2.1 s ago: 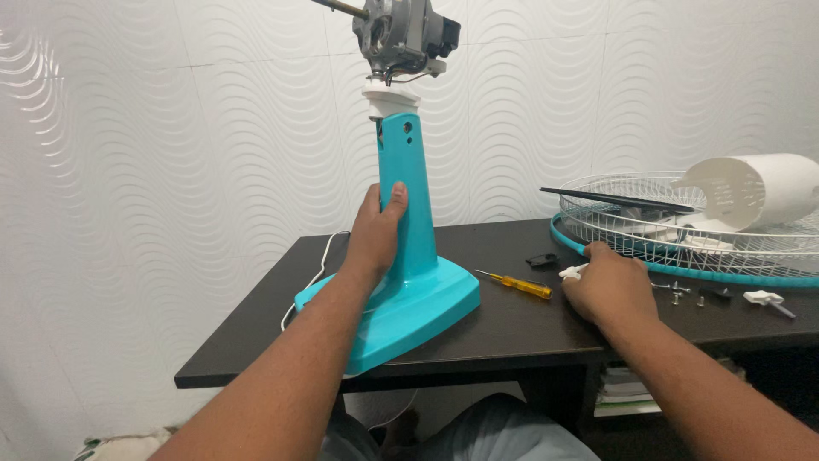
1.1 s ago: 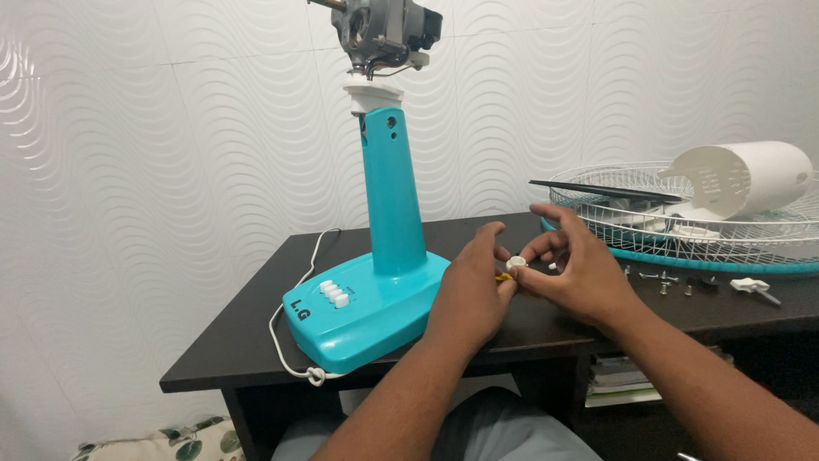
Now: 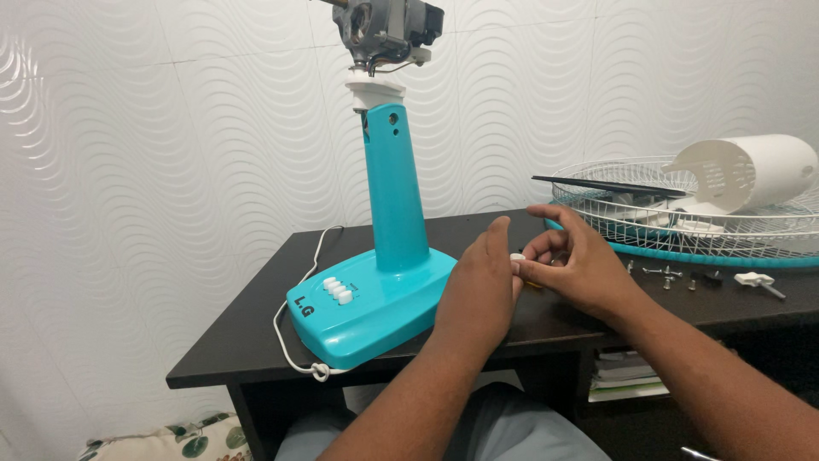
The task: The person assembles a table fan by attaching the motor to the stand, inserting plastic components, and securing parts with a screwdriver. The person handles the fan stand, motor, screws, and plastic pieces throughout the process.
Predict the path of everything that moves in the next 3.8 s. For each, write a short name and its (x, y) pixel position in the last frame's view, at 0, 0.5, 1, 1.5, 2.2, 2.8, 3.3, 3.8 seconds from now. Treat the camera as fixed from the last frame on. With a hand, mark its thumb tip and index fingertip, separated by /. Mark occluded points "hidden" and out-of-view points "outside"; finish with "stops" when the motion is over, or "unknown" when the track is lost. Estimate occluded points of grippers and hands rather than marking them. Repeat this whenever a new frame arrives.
small round white plastic gear: (517, 259) (515, 260) (513, 262) (513, 252) (505, 249) stops
left hand: (520, 275)/(500, 218) (517, 277)/(499, 215) (518, 275)/(492, 214) (508, 266)/(483, 218) (507, 258)/(478, 220) (504, 256)/(482, 223) (504, 259)/(486, 228) (503, 263)/(486, 231)
right hand: (516, 267)/(531, 213) (515, 265)/(528, 215) (516, 263)/(530, 215) (521, 253)/(543, 204) (523, 247)/(535, 207) (558, 270)/(555, 258) (559, 231)/(558, 220) (550, 229)/(558, 211)

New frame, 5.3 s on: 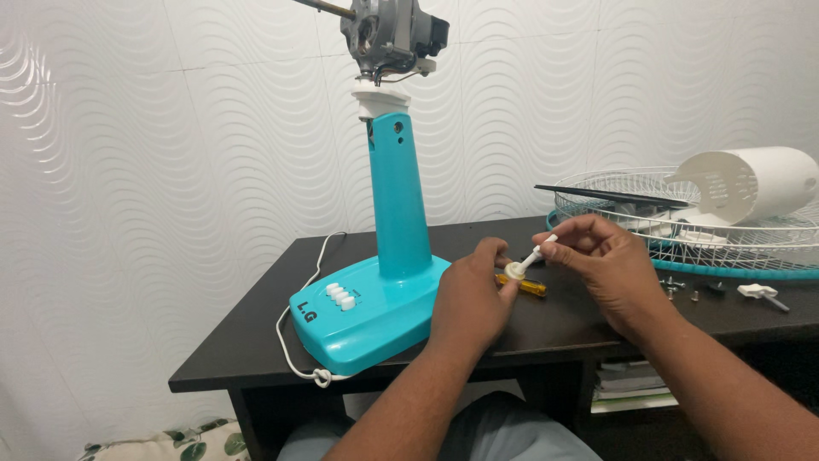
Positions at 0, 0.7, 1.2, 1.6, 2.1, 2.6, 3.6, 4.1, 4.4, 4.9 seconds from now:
small round white plastic gear: (514, 271) (512, 269) (512, 266) (512, 262) (517, 256) (528, 246) (545, 276) stops
white plastic shaft pin: (537, 252) (533, 251) (524, 259) (518, 261) (522, 256) (530, 246) (539, 276) (536, 265) stops
left hand: (517, 278)/(503, 250) (514, 277)/(500, 248) (515, 275)/(501, 244) (513, 276)/(503, 238) (517, 276)/(506, 230) (386, 195)/(367, 184) (420, 245)/(380, 226) stops
right hand: (549, 246)/(552, 235) (547, 250)/(544, 237) (535, 260)/(534, 250) (526, 270)/(529, 258) (525, 266)/(528, 255) (537, 255)/(544, 247) (551, 277)/(556, 271) (662, 241)/(666, 239) (764, 288)/(773, 271) (749, 298)/(761, 297)

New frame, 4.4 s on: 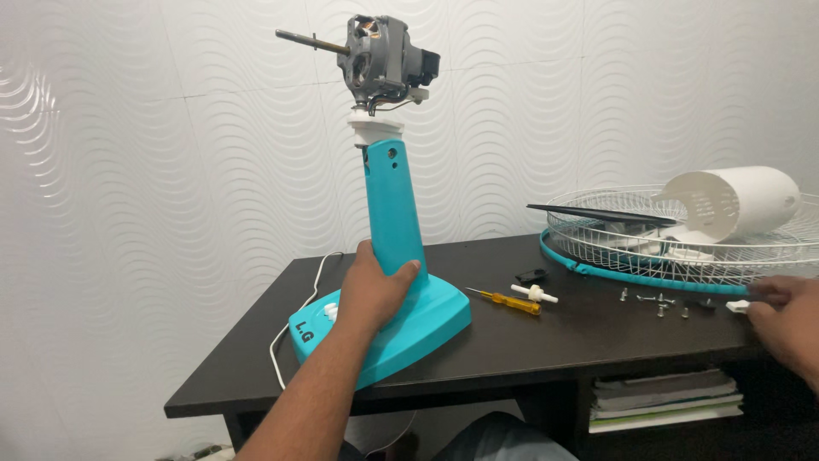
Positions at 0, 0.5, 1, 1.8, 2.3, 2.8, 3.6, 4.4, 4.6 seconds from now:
bolt with white wing knob: (740, 306) (737, 313) (661, 198) (402, 147) (391, 141) (390, 151) (399, 160) (400, 159) (405, 156)
left hand: (414, 265)/(376, 248) (417, 267)/(376, 249) (409, 194)/(342, 168) (393, 136)/(399, 159) (386, 144)/(403, 170) (383, 148)/(395, 165) (383, 151)/(395, 167) (381, 154)/(388, 159) (383, 153)/(392, 158)
right hand: (753, 305)/(761, 288) (740, 314)/(751, 313) (657, 218)/(655, 209) (410, 171)/(423, 167) (409, 171)/(410, 154) (405, 179)/(417, 174) (412, 169)/(410, 179) (429, 162)/(408, 198) (407, 173)/(417, 179)

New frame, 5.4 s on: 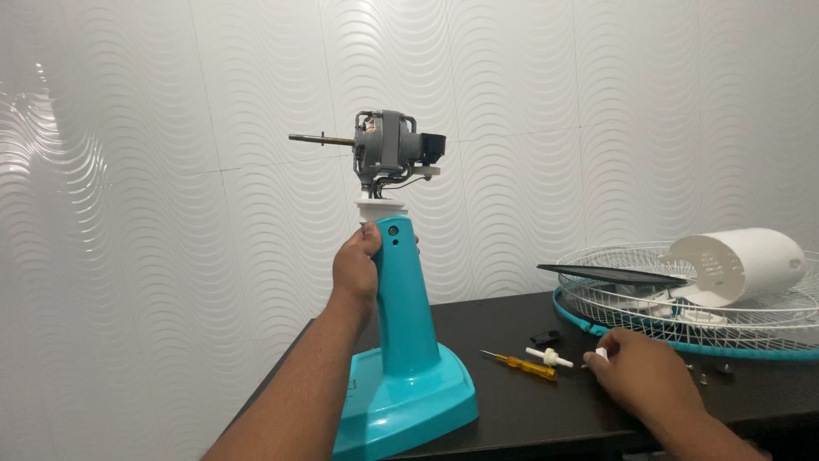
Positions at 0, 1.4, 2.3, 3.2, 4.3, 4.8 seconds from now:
yellow screwdriver: (523, 365) (439, 241) hidden hidden hidden hidden
right hand: (588, 359)/(607, 358) (423, 242)/(436, 236) (404, 242)/(411, 239) (402, 240)/(416, 243) (417, 279)/(419, 272) (401, 271)/(416, 268)

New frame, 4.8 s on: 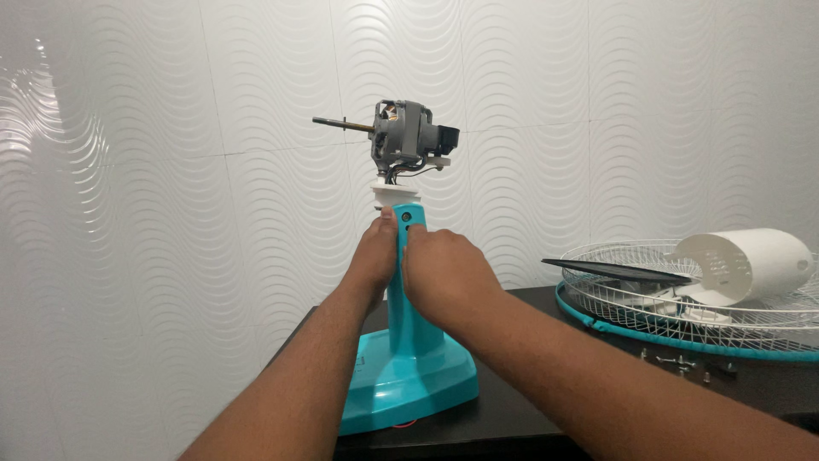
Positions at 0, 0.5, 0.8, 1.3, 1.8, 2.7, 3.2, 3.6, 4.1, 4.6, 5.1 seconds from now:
yellow screwdriver: hidden hidden hidden (472, 189) (491, 333) (494, 344) stops
small round white plastic gear: hidden hidden hidden (557, 349) hidden hidden hidden (558, 320) (539, 311) (427, 235) (458, 210)
white plastic shaft pin: (557, 353) (557, 353) (557, 353) (557, 353) (557, 353) (542, 353) (542, 338) (548, 327) (536, 317) (428, 242) (465, 216)
right hand: (409, 257)/(424, 254) (424, 272)/(425, 254) (419, 258)/(427, 253) (488, 183)/(486, 211) (496, 337)/(504, 328) (546, 348)/(555, 341) (546, 334)/(552, 326) (543, 324)/(549, 302) (527, 315)/(536, 295) (420, 241)/(433, 225) (451, 219)/(468, 209)

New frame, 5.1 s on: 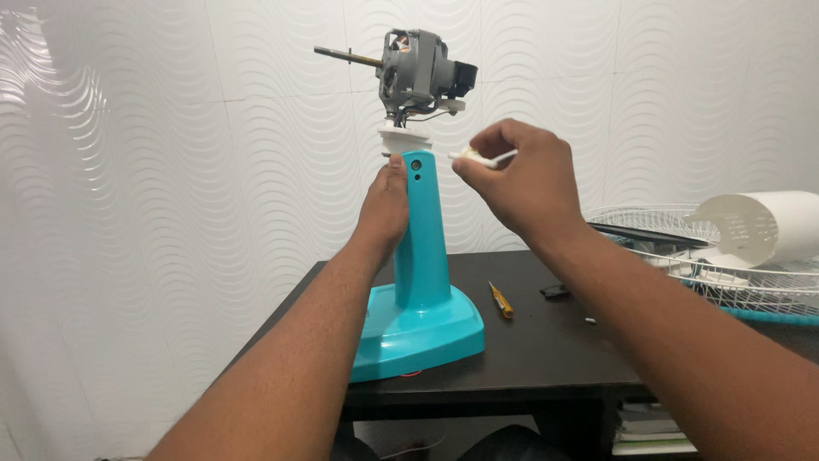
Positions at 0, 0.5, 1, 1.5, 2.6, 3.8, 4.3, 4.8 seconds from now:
small round white plastic gear: (470, 156) (563, 300) stops
white plastic shaft pin: (479, 159) (561, 300) (565, 308) stops
bolt with white wing knob: (591, 320) (595, 315) (597, 312) (596, 305) (426, 174) (417, 184) (419, 177) (417, 170)
right hand: (462, 166)/(480, 157) (549, 303)/(570, 297) (611, 321)/(602, 309) (600, 310)/(600, 304) (428, 186)/(432, 179) (438, 174)/(432, 154) (421, 183)/(431, 177) (421, 178)/(414, 157)

